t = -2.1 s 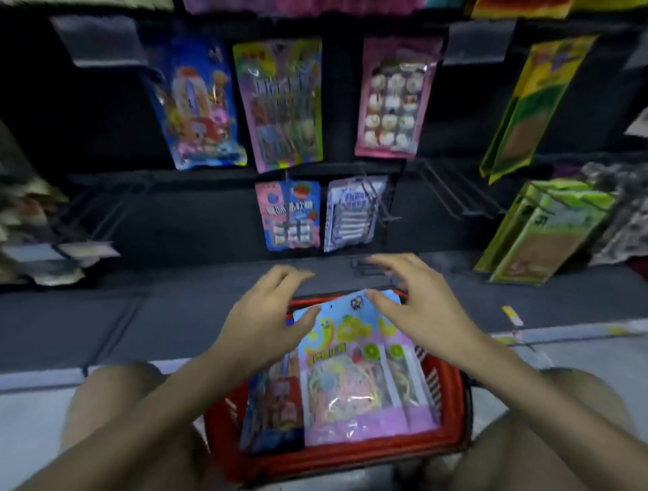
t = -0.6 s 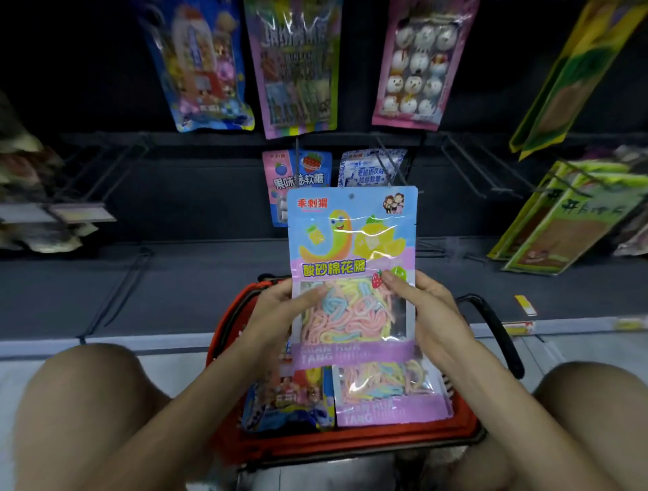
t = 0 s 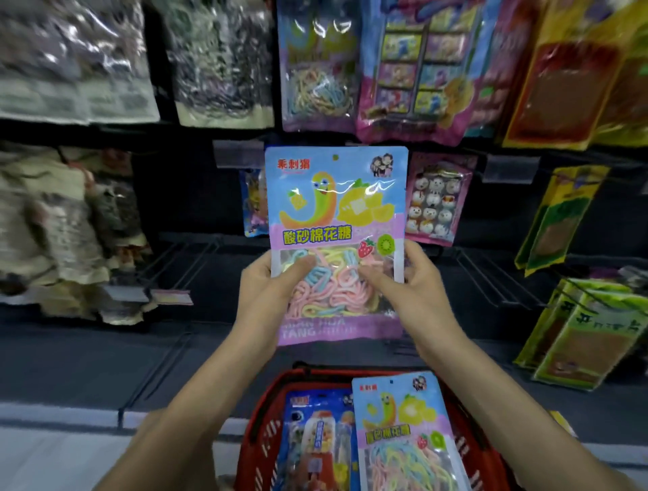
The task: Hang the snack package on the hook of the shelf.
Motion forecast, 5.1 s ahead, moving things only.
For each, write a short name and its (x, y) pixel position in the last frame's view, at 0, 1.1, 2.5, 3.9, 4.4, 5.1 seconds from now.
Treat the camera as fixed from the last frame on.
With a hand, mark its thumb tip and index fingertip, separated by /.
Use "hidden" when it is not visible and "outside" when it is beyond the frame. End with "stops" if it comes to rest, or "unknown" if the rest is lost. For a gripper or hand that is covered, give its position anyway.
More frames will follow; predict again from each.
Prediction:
blue and pink marshmallow bag: (337, 246) (308, 33) (317, 65) (319, 73) (319, 74) (316, 63)
left hand: (312, 263)/(310, 257) (284, 43)/(274, 37) (309, 64)/(288, 41) (302, 82)/(284, 65) (312, 73)/(285, 64) (301, 76)/(296, 72)
right hand: (361, 270)/(372, 245) (329, 42)/(378, 2) (331, 65)/(362, 45) (342, 86)/(358, 70) (339, 95)/(361, 59) (316, 88)/(302, 87)

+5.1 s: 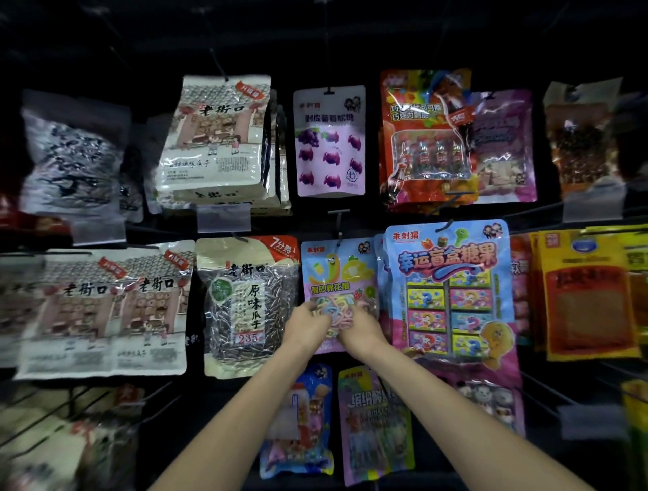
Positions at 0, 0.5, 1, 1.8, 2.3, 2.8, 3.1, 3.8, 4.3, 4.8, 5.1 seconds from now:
blue and pink marshmallow bag: hidden hidden outside outside outside outside outside outside (439, 475) (369, 339) (363, 326)
left hand: (329, 315)/(322, 307) (364, 374)/(352, 328) outside outside outside outside outside outside (362, 432)/(321, 381) (334, 332)/(298, 300) (332, 322)/(301, 293)
right hand: (344, 326)/(330, 324) (378, 383)/(376, 324) outside outside outside outside outside outside (423, 409)/(449, 355) (374, 314)/(409, 273) (369, 306)/(406, 268)

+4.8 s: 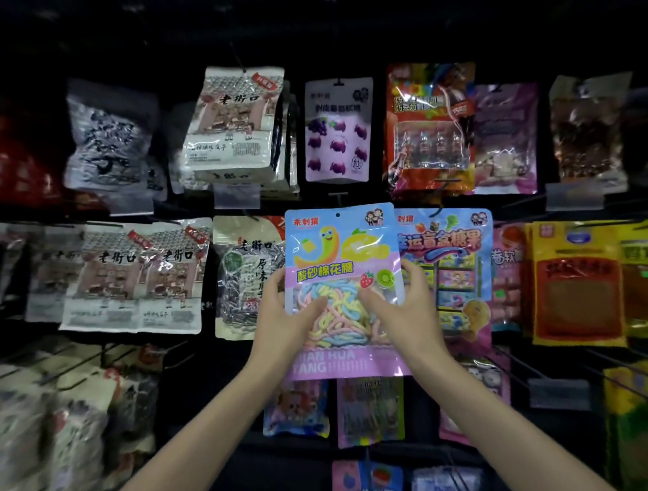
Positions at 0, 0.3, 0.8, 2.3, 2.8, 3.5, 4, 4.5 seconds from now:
blue and pink marshmallow bag: (345, 292) (344, 285) (344, 289) (345, 278) stops
left hand: (327, 297)/(297, 270) (326, 290)/(301, 265) (326, 292)/(299, 266) (327, 282)/(320, 267) (337, 276)/(317, 256) (338, 295)/(328, 269) (339, 297)/(326, 273) (330, 304)/(328, 285)
right hand: (362, 283)/(397, 251) (359, 277)/(396, 247) (357, 279)/(393, 252) (363, 287)/(376, 264) (364, 291)/(377, 262) (360, 297)/(363, 272) (354, 305)/(353, 291) (349, 307)/(342, 295)

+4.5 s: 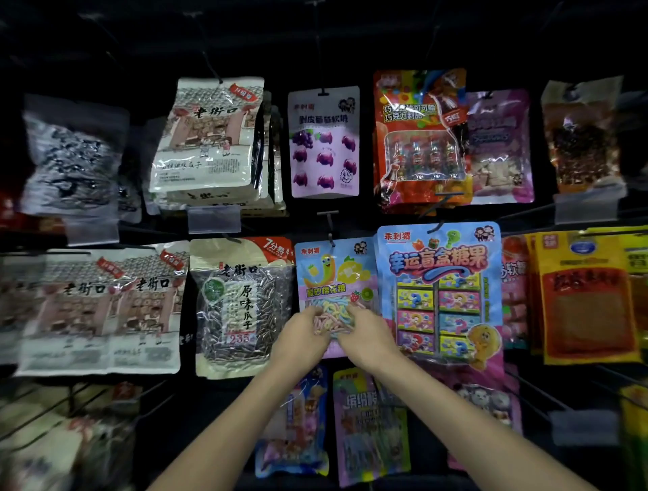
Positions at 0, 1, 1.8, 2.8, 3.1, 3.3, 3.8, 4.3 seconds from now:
left hand: (324, 332)/(321, 309) outside outside outside outside outside outside (345, 470)/(268, 388)
right hand: (345, 334)/(336, 320) outside outside outside outside outside outside (380, 474)/(439, 377)

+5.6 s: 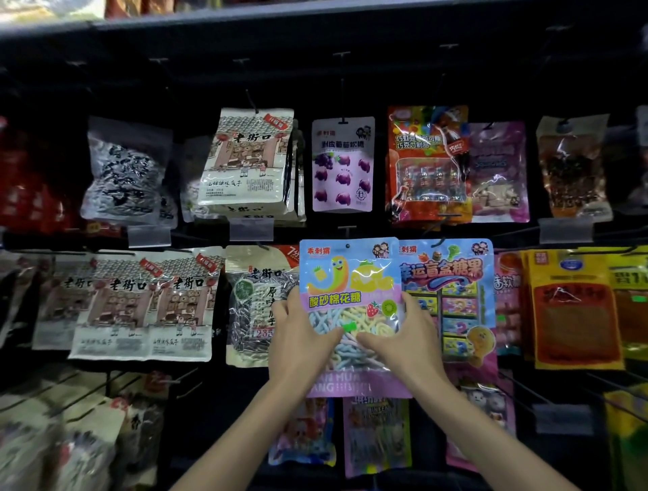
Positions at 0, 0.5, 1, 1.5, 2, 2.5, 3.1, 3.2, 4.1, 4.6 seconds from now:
blue and pink marshmallow bag: (353, 317) (352, 316) (352, 308) (350, 304) (348, 303) (350, 302) (349, 301) (349, 301) (382, 367) (382, 367)
left hand: (341, 326)/(301, 287) (342, 322)/(314, 307) (333, 307)/(328, 307) (334, 308)/(329, 296) (342, 310)/(323, 285) (345, 316)/(325, 288) (340, 330)/(332, 305) (339, 334)/(331, 309) outside outside
right hand: (355, 330)/(405, 283) (354, 327)/(394, 295) (359, 320)/(387, 296) (373, 317)/(383, 287) (369, 319)/(383, 285) (368, 325)/(377, 287) (362, 333)/(362, 296) (359, 330)/(359, 296) outside outside

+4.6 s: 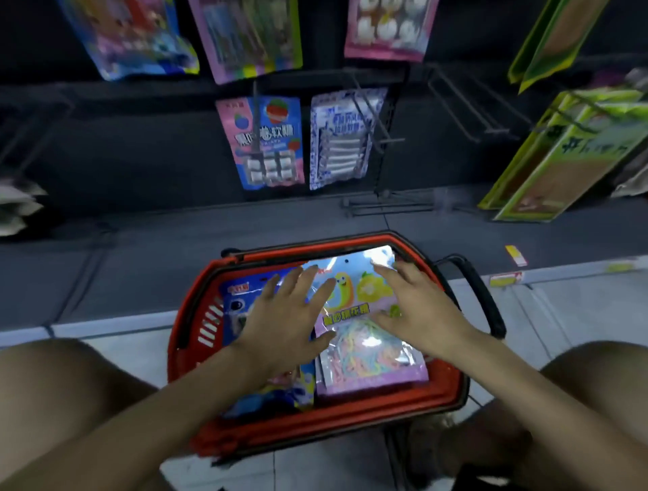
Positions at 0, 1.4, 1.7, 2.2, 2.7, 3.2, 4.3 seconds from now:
blue and pink marshmallow bag: (362, 320) (370, 265) (354, 243) (306, 191) outside hidden hidden
left hand: (331, 336)/(324, 286) (338, 276)/(334, 267) (327, 276)/(326, 267) (284, 231)/(276, 218) (136, 33)/outside unknown
right hand: (367, 318)/(376, 267) (398, 267)/(395, 255) (387, 246)/(384, 237) (342, 228)/(354, 214) (252, 20)/outside unknown

